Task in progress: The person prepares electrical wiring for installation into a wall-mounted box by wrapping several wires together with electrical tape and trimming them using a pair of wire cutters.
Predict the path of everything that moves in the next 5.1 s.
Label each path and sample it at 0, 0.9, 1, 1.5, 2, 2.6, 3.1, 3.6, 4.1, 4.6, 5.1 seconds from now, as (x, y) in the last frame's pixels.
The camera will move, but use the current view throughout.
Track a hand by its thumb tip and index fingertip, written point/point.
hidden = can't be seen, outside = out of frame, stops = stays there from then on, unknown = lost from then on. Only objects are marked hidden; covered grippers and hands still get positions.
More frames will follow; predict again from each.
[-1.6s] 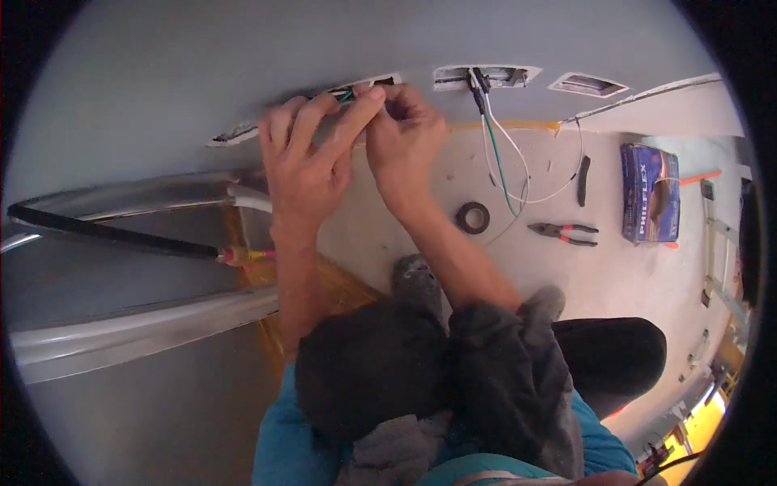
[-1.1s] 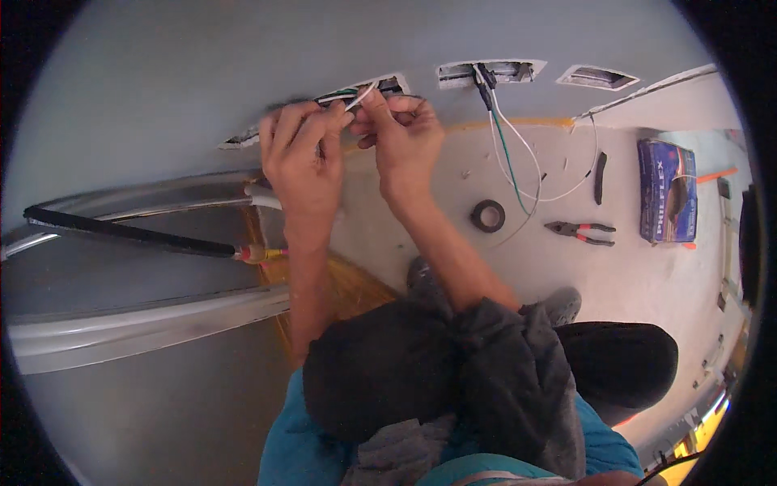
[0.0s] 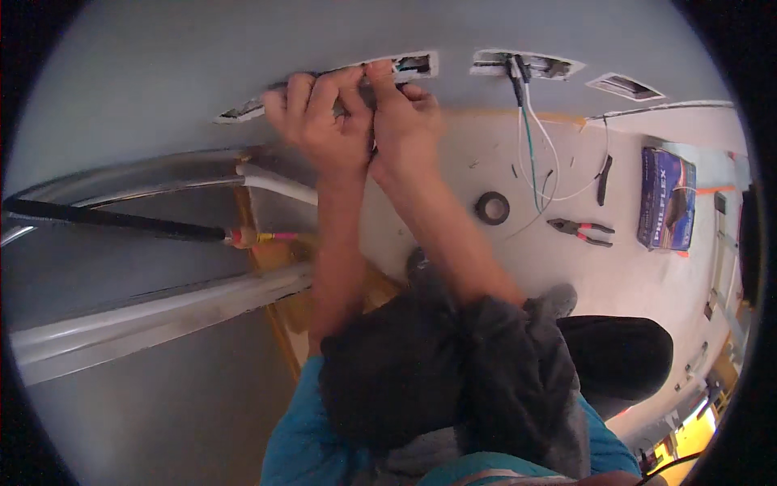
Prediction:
short folded bundle of white and green wires: (368, 78) (387, 70) (402, 64) (416, 77) stops
long taped bundle of white and green wires: (534, 136) (534, 136) (534, 136) (534, 136) (534, 136) (506, 116) (508, 87) (513, 89) (534, 87) (545, 117) (538, 82)
left hand: (347, 75)/(355, 76) (340, 69)/(263, 76) (356, 63)/(276, 60) (302, 138)/(276, 126) (630, 193)/(617, 95) (486, 79)/(463, 85) (506, 55)/(501, 68) (489, 101)/(456, 91) (513, 56)/outside (531, 49)/outside (521, 30)/outside
right hand: (378, 60)/(395, 85) (360, 68)/(388, 80) (381, 60)/(412, 73) (433, 135)/(438, 116) (577, 147)/(577, 121) (499, 108)/(488, 108) (510, 85)/(487, 88) (520, 73)/(499, 77) (523, 73)/(505, 72) (522, 137)/(496, 125) (521, 78)/(505, 93)

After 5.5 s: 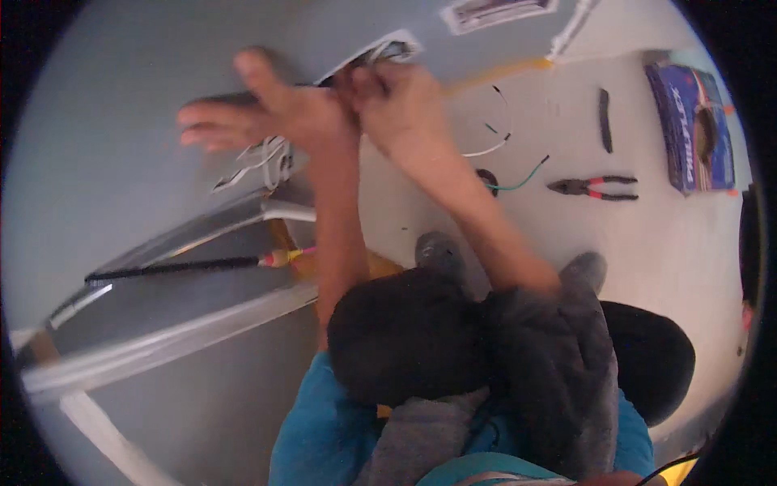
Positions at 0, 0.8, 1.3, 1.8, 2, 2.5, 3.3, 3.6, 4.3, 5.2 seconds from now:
short folded bundle of white and green wires: (268, 159) (286, 133) (285, 128) (275, 129) (274, 130) (278, 139) stops
long taped bundle of white and green wires: (374, 70) (390, 61) (385, 63) (387, 76) (415, 111) (416, 59) (394, 131) (394, 122) (400, 113) (402, 112)
left hand: (351, 46)/(250, 41) (301, 160)/(284, 145) (279, 154)/(268, 143) (271, 148)/(262, 142) (275, 150)/(257, 145) (284, 161)/(253, 156) (361, 130)/(313, 112) (363, 131)/(315, 115) (333, 126)/(306, 114) (405, 159)/(391, 126)
right hand: (359, 70)/(369, 92) (368, 61)/(375, 91) (370, 67)/(377, 91) (377, 89)/(378, 79) (384, 113)/(392, 81) (353, 96)/(343, 70) (367, 84)/(367, 66) (374, 80)/(378, 55) (385, 75)/(387, 45) (400, 129)/(435, 92)

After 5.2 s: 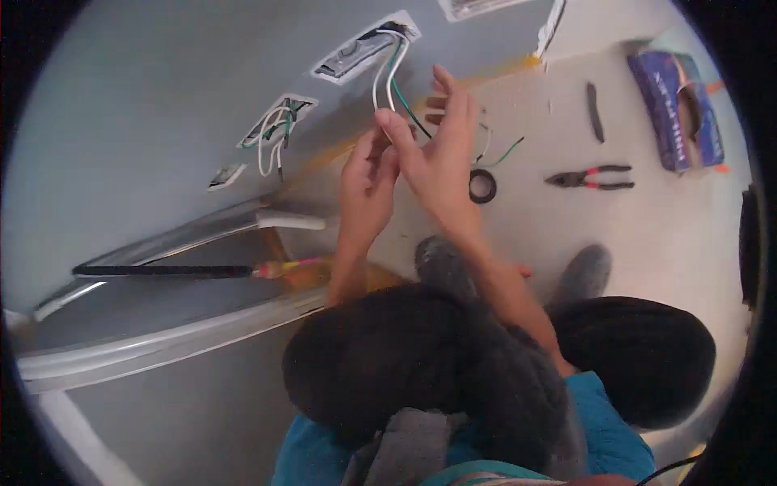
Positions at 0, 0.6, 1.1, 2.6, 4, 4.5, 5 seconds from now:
long taped bundle of white and green wires: (396, 100) (372, 134) (385, 140) (426, 57) (417, 48) (426, 64) (402, 88)
left hand: (400, 151)/(384, 119) (379, 156)/(378, 139) (361, 145)/(393, 115) (356, 74)/(363, 67) (359, 84)/(352, 42) (371, 91)/(355, 44) (378, 88)/(352, 40)
right hand: (396, 115)/(428, 79) (373, 163)/(381, 143) (380, 168)/(381, 160) (474, 68)/(483, 75) (443, 66)/(444, 71) (452, 97)/(443, 80) (413, 95)/(418, 80)

